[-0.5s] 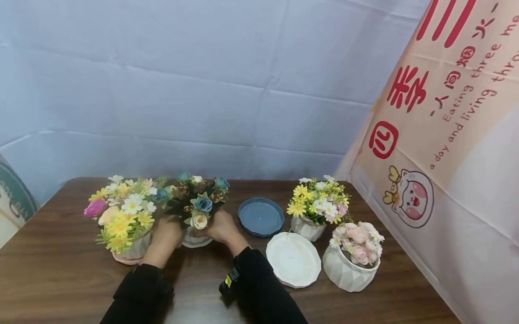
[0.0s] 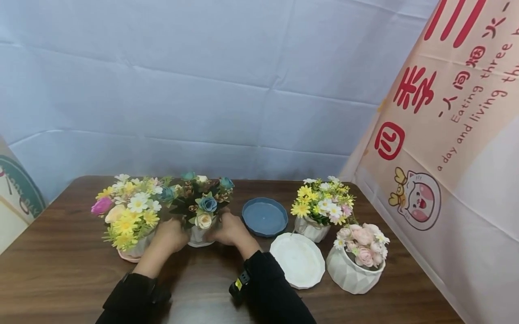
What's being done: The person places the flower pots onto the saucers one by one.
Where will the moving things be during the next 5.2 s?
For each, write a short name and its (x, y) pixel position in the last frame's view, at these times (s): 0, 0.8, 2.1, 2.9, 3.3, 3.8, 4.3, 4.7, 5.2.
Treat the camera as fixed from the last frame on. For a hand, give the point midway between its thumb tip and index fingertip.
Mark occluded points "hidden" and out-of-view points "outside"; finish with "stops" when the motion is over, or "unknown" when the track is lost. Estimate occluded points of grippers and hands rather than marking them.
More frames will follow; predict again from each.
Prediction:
left hand: (193, 228) (197, 252) (220, 259) (233, 256) (239, 253) (244, 246) (246, 238) (249, 233) (249, 227)
right hand: (218, 224) (230, 240) (257, 236) (285, 233) (297, 235) (304, 240) (311, 235) (315, 224) (321, 214)

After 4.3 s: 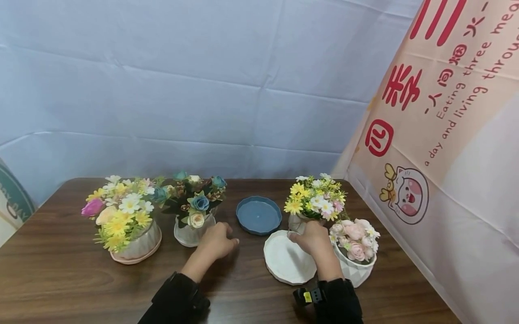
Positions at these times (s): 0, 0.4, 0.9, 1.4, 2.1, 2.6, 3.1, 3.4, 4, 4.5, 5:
blue saucer: (259, 215) (259, 215) (259, 215) (259, 216) (262, 214) (262, 217) (259, 224) (253, 229) (246, 243) (238, 254) (233, 260)
left hand: (241, 237) (244, 232) (243, 226) (246, 221) (246, 216) (246, 218) (243, 225) (236, 231) (226, 240) (217, 248) (213, 253)
right hand: (305, 231) (309, 221) (314, 211) stops

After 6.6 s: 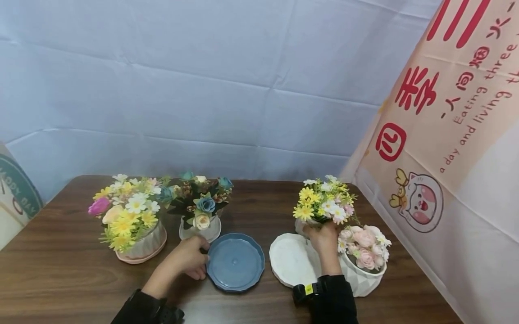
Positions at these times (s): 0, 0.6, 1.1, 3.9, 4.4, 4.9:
blue saucer: (235, 263) (236, 263) (236, 262) (234, 279) (234, 279) (243, 271)
white pot of yellow and white daisies: (322, 209) (322, 209) (322, 201) hidden hidden (252, 232)

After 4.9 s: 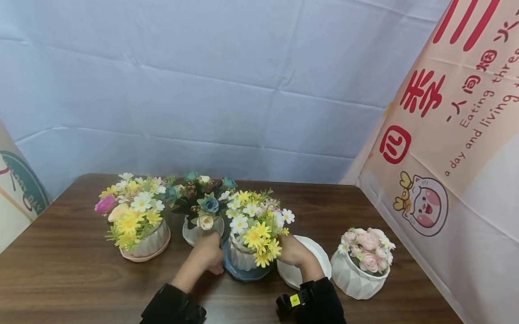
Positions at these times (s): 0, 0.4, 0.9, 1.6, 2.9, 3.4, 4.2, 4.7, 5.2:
blue saucer: (246, 271) (252, 258) (256, 250) (257, 242) stops
white pot of yellow and white daisies: (255, 232) (258, 220) (259, 211) (260, 204) (261, 208) stops
left hand: (225, 255) (232, 244) (239, 233) (240, 228) (241, 233) (246, 239) (246, 255) (258, 264) (266, 262)
right hand: (271, 247) (269, 240) (268, 229) (270, 220) (273, 225) (274, 230) (280, 244) (292, 252) (309, 259)

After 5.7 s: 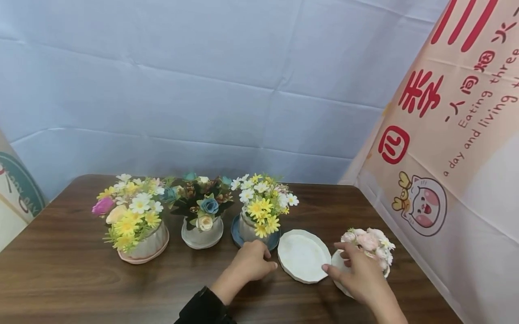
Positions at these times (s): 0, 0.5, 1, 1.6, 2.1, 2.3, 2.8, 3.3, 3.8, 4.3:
right hand: (334, 255) (374, 248) (390, 262) (372, 262) (372, 261) (374, 262) (372, 261) (373, 262) (375, 263) (383, 259)

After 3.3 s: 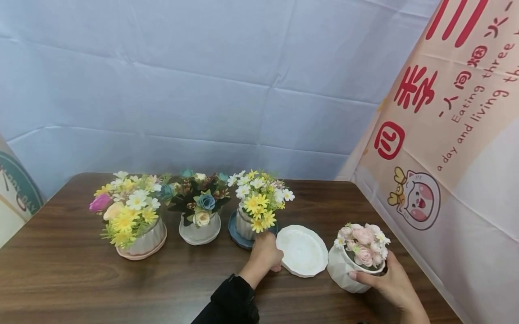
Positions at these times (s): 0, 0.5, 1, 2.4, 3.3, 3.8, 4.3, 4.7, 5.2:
white faceted saucer: (302, 251) (302, 251) (303, 251) (301, 262) (301, 265) (304, 261) (308, 251) (307, 242) (307, 241)
white pot of pink roses: (358, 258) (358, 258) (366, 250) (315, 237) (306, 239) (308, 233) (310, 224) (310, 216) (310, 215)
left hand: (283, 254) (283, 251) (284, 256) (285, 256) (285, 256) (288, 250) (291, 237) (292, 229) (292, 226)
right hand: (368, 256) (369, 257) (378, 253) (327, 236) (321, 238) (323, 232) (324, 223) (324, 216) (323, 214)

